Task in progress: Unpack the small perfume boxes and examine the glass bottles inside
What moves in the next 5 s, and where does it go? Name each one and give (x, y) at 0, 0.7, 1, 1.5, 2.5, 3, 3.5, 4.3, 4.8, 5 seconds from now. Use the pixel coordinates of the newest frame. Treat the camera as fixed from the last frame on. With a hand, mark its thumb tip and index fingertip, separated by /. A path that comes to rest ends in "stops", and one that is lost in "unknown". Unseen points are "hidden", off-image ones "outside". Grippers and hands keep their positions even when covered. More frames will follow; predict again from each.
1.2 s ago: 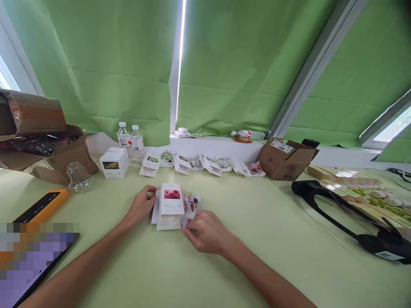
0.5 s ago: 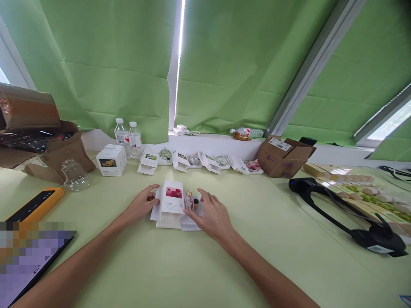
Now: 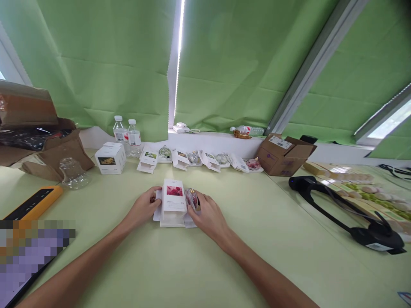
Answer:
white perfume box with pink flower picture: (173, 201) (178, 200) (180, 201) (184, 205) (175, 195) (175, 195) (175, 195) (176, 197) (177, 200) (179, 205)
small pink glass perfume bottle: (193, 199) (197, 194) (197, 191) (202, 187) (216, 184) stops
white wrapping paper: (187, 217) (193, 215) (196, 216) (201, 219) (192, 200) (192, 200) (194, 193) (193, 192) (192, 190) (191, 188)
left hand: (161, 200)/(164, 190) (166, 204)/(168, 191) (168, 205)/(170, 190) (170, 208)/(172, 193) (168, 193)/(162, 187) (170, 196)/(162, 187) (169, 196)/(165, 186) (176, 210)/(176, 193) (162, 208)/(174, 196) (165, 217)/(176, 204)
right hand: (192, 206)/(192, 195) (196, 199)/(199, 200) (197, 195)/(200, 198) (203, 192)/(206, 193) (216, 188)/(219, 183) (224, 181)/(226, 171) (188, 214)/(184, 198) (187, 213)/(184, 196) (191, 210)/(183, 197) (192, 208)/(185, 194)

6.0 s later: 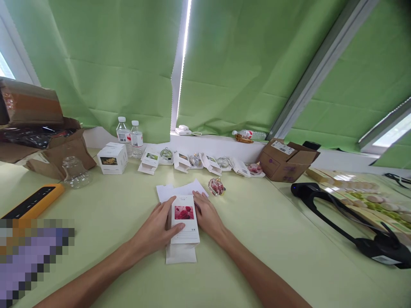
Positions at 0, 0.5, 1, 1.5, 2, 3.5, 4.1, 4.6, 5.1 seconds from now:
white perfume box with pink flower picture: (184, 224) (180, 216) (180, 216) (180, 215) (182, 222) (183, 208) stops
left hand: (180, 223)/(176, 198) (177, 217)/(175, 194) (175, 209)/(166, 187) (175, 206)/(173, 195) (179, 209)/(181, 208) (181, 219)/(185, 212) (178, 210)/(184, 214) (177, 211)/(184, 211) (177, 212)/(184, 210)
right hand: (195, 205)/(187, 199) (190, 205)/(187, 197) (187, 209)/(184, 208) (189, 207)/(184, 210) (189, 213)/(182, 213) (192, 215)/(185, 217) (192, 212)/(187, 219) stops

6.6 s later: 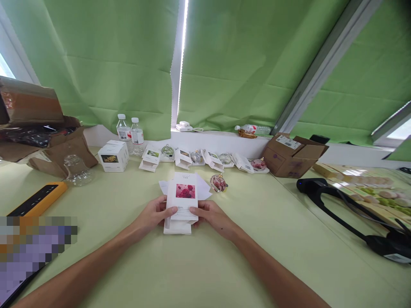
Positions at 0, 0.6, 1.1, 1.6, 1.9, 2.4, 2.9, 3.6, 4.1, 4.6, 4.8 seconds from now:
white perfume box with pink flower picture: (183, 201) (182, 203) (180, 202) (184, 207) (185, 207) (182, 220) (190, 203) (185, 204) stops
left hand: (177, 207)/(180, 200) (177, 209)/(183, 202) (174, 203)/(182, 204) (176, 205)/(184, 203) (179, 208)/(186, 204) (183, 218)/(194, 228) (173, 200)/(186, 203) (176, 203)/(184, 208) (175, 202)/(184, 207) (178, 204)/(185, 209) (178, 204)/(185, 209)
right hand: (192, 210)/(185, 210) (192, 215)/(186, 215) (193, 208)/(187, 214) (193, 207)/(187, 214) (198, 204)/(192, 216) (190, 225)/(178, 211) (198, 200)/(192, 197) (194, 205)/(187, 199) stops

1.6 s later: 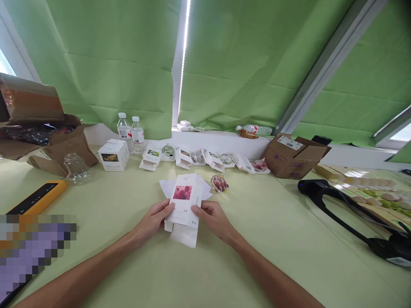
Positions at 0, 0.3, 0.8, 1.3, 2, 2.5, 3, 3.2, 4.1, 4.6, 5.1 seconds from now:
white perfume box with pink flower picture: (184, 207) (186, 207) (183, 221) (191, 203) (186, 204) (186, 206) (185, 206) (185, 207) (185, 206) (187, 209) (188, 212)
left hand: (176, 205)/(184, 203) (179, 209)/(186, 205) (183, 219)/(194, 228) (173, 200)/(187, 203) (176, 203)/(185, 208) (176, 202)/(185, 207) (179, 204)/(186, 209) (178, 204)/(185, 209) (175, 201)/(183, 202) (174, 202)/(184, 204) (178, 206)/(187, 215)
right hand: (194, 208)/(188, 215) (199, 205)/(192, 216) (191, 225)/(179, 211) (198, 201)/(192, 197) (194, 206)/(187, 200) (195, 206)/(188, 200) (195, 203)/(188, 201) (195, 203)/(187, 202) (200, 199)/(188, 201) (195, 211)/(185, 199) (194, 222)/(183, 203)

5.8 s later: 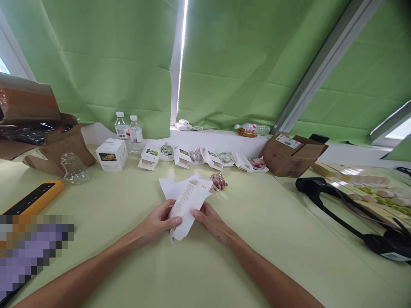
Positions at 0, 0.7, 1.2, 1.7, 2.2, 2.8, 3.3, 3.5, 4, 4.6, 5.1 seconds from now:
white perfume box with pink flower picture: (188, 208) (188, 208) (185, 207) (184, 204) (185, 203) (182, 204) (181, 205) (180, 206) (178, 202) (180, 199) (179, 196)
left hand: (182, 218)/(185, 206) (182, 222)/(184, 207) (180, 217)/(189, 210) (179, 212)/(188, 208) (181, 209)/(186, 204) (178, 208)/(182, 205) (176, 203)/(179, 193) (176, 204)/(180, 194) (172, 198)/(171, 189) (174, 202)/(166, 183) (172, 201)/(174, 187)
right hand: (192, 212)/(183, 200) (194, 215)/(182, 200) (191, 216)/(182, 202) (191, 211)/(181, 202) (188, 205)/(183, 201) (192, 201)/(185, 208) (189, 206)/(184, 210) (191, 202)/(185, 210) (190, 207)/(185, 195) (192, 202)/(190, 189) (195, 202)/(190, 187)

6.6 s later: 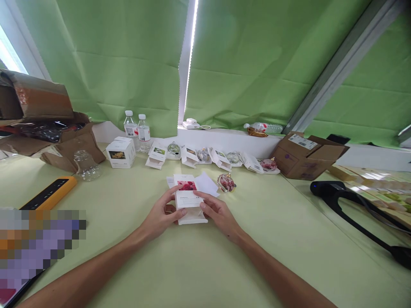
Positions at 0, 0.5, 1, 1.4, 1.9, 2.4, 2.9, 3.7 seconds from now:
left hand: (185, 208)/(181, 186) (183, 207)/(181, 186) (184, 207)/(182, 186) (186, 209)/(184, 187) (190, 223)/(183, 188) (192, 226)/(183, 188) (192, 227)/(182, 186) (188, 220)/(182, 187)
right hand: (202, 205)/(194, 194) (197, 216)/(191, 198) (199, 212)/(194, 196) (200, 208)/(196, 194) stops

